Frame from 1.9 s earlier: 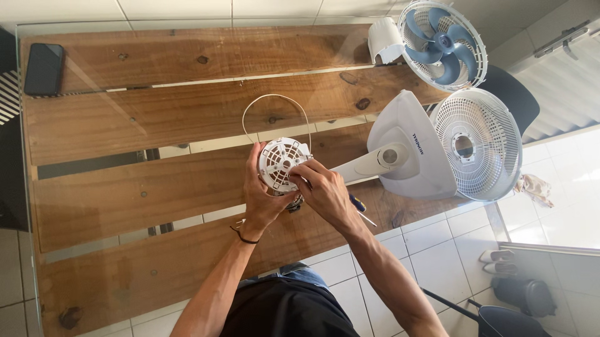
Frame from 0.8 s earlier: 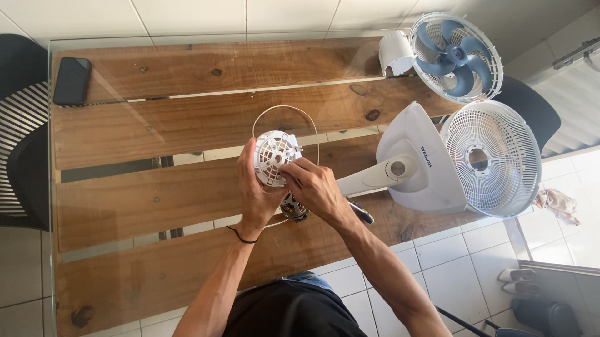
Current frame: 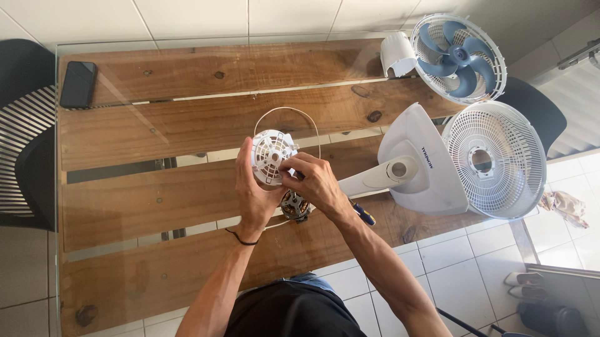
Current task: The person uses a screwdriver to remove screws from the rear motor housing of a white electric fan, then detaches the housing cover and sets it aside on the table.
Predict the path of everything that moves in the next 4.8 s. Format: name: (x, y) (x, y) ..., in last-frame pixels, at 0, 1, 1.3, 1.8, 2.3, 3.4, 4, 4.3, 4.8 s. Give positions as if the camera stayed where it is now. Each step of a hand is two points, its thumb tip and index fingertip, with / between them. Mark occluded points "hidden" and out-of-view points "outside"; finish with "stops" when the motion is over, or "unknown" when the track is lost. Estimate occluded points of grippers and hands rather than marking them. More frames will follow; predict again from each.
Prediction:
round white slotted motor cover: (273, 157) (231, 128) (226, 113) (223, 107) (226, 111) (232, 112) stops
long blue and yellow screwdriver: hidden (278, 139) (264, 129) (265, 130) (265, 130) (325, 188) (329, 230) (338, 232) (301, 252)
shorter blue and yellow screwdriver: (364, 214) (364, 214) (364, 214) (364, 214) (364, 214) (364, 214) (364, 214) (358, 209) (342, 264)
left hand: (291, 177)/(248, 141) (248, 145)/(208, 117) (243, 128)/(210, 107) (239, 126)/(207, 100) (238, 135)/(209, 102) (247, 190)/(241, 177) (320, 238)/(320, 245) (328, 242)/(331, 247) (303, 261)/(307, 255)
right hand: (282, 175)/(282, 167) (266, 105)/(266, 105) (251, 103)/(251, 103) (251, 102)/(253, 103) (250, 101)/(253, 102) (336, 150)/(335, 149) (351, 228)/(353, 203) (360, 215)/(362, 200) (353, 280)/(342, 260)

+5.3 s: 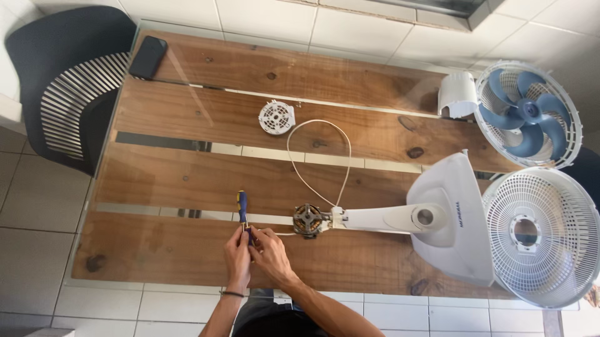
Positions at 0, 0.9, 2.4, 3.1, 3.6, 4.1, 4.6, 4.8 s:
long blue and yellow screwdriver: (243, 215) (235, 189) (221, 178) stops
shorter blue and yellow screwdriver: (250, 236) (222, 196) (252, 47) stops
bunch of small screws: (300, 104) (300, 104) (300, 104) (293, 108) (290, 109) (289, 109) (291, 109) (294, 111)
left hand: (246, 232)/(250, 225) (233, 198)/(229, 194) (289, 139)/(265, 92) (285, 140)/(274, 103) (281, 140)/(270, 103) (280, 139)/(269, 103) (283, 139)/(268, 103) (285, 137)/(267, 104)
right hand: (250, 247)/(252, 227) (236, 213)/(241, 197) (302, 107)/(304, 97) (296, 115)/(294, 112) (294, 121)/(289, 112) (288, 116)/(288, 113) (293, 129)/(289, 115) (291, 114)/(290, 112)

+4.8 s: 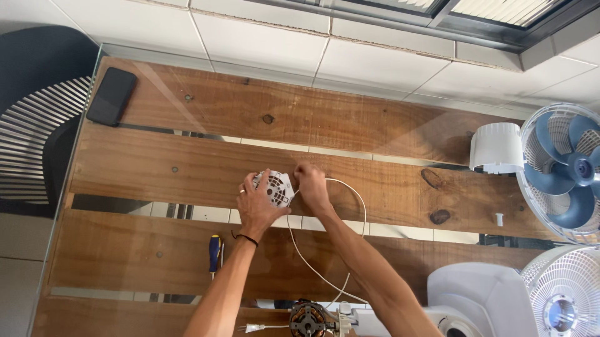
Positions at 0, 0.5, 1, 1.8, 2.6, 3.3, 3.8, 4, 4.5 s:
round white slotted motor cover: (274, 189) (287, 194) (367, 205) (478, 214) (491, 214) stops
bunch of small screws: (298, 172) (321, 177) (399, 175) (485, 212) (478, 204) (483, 204) stops
left hand: (289, 212)/(266, 171) (298, 205)/(275, 170) (376, 220)/(350, 177) (450, 237)/(458, 188) (440, 216)/(465, 210) (440, 224)/(456, 203) stops
right hand: (294, 175)/(294, 171) (330, 171)/(324, 168) (403, 180)/(398, 175) (490, 223)/(483, 213) (475, 211)/(479, 200) (481, 214)/(483, 199) (493, 216)/(495, 203) (492, 214)/(493, 206) (481, 209)/(487, 198)

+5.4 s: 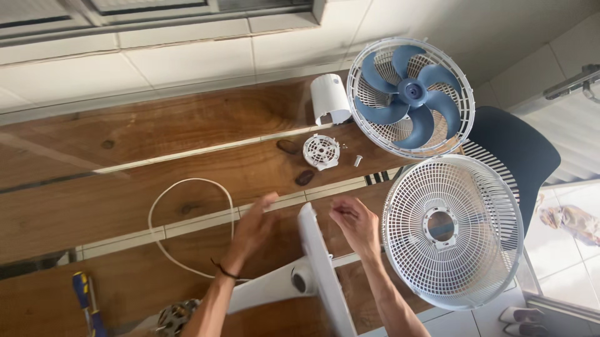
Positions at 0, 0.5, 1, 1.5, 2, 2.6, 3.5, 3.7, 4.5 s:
white fan stand with base, motor and cord: (305, 278) (319, 256) (281, 225) (221, 204) (202, 240) (254, 267) (242, 265) (245, 267) (239, 249)
left hand: (280, 217)/(275, 196) (316, 299)/(307, 245) (294, 265)/(269, 239) (222, 270)/(204, 260) outside (111, 303)/(112, 250) (98, 309)/(114, 279) (95, 310)/(109, 272) (108, 290)/(120, 276)
right hand: (333, 215)/(335, 202) (375, 294)/(371, 280) (306, 302)/(308, 281) (208, 259)/(214, 238) (197, 296)/(194, 265) (285, 294)/(290, 263) outside/(149, 323) outside/(128, 309) outside

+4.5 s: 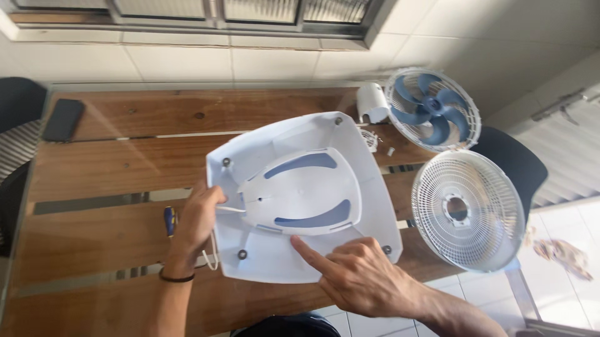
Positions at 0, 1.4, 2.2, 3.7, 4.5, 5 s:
white fan stand with base, motor and cord: (302, 198) (302, 194) (303, 199) (296, 198) (292, 201) (291, 204)
left hand: (224, 193)/(228, 189) (219, 188)/(228, 162) (241, 195)/(248, 192) (232, 194)/(238, 190) (325, 244)/(303, 142) (322, 239)/(310, 150)
right hand: (330, 274)/(300, 232) (277, 233)/(249, 174) (275, 225)/(255, 175) (294, 224)/(276, 149) (359, 199)/(355, 159) (356, 183)/(343, 182)

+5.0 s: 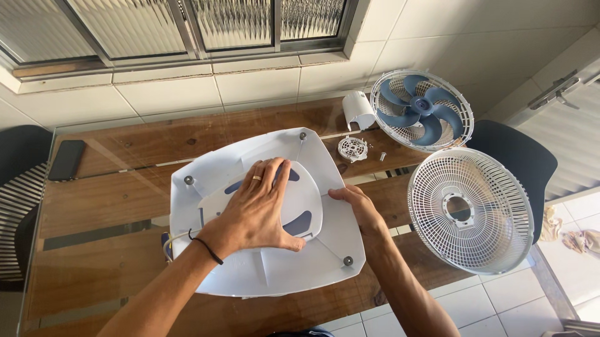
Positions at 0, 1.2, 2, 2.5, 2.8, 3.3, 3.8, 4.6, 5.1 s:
white fan stand with base, motor and cord: (269, 215) (273, 217) (271, 230) (274, 225) (274, 221) (274, 228) (266, 219) (274, 229) (278, 234)
left hand: (300, 247)/(281, 162) (305, 247)/(288, 185) (297, 259)/(277, 203) (284, 267)/(278, 178) (244, 280)/(226, 187) (240, 273)/(230, 196) (214, 231)/(176, 182) (224, 230)/(228, 229) (219, 228)/(230, 232)
right hand: (332, 189)/(323, 190) (312, 208)/(316, 189) (308, 213)/(316, 191) (312, 197)/(318, 189) (318, 192)/(322, 185) (276, 235)/(265, 202) (245, 255)/(221, 200) (242, 262)/(219, 212) (241, 262)/(221, 214)

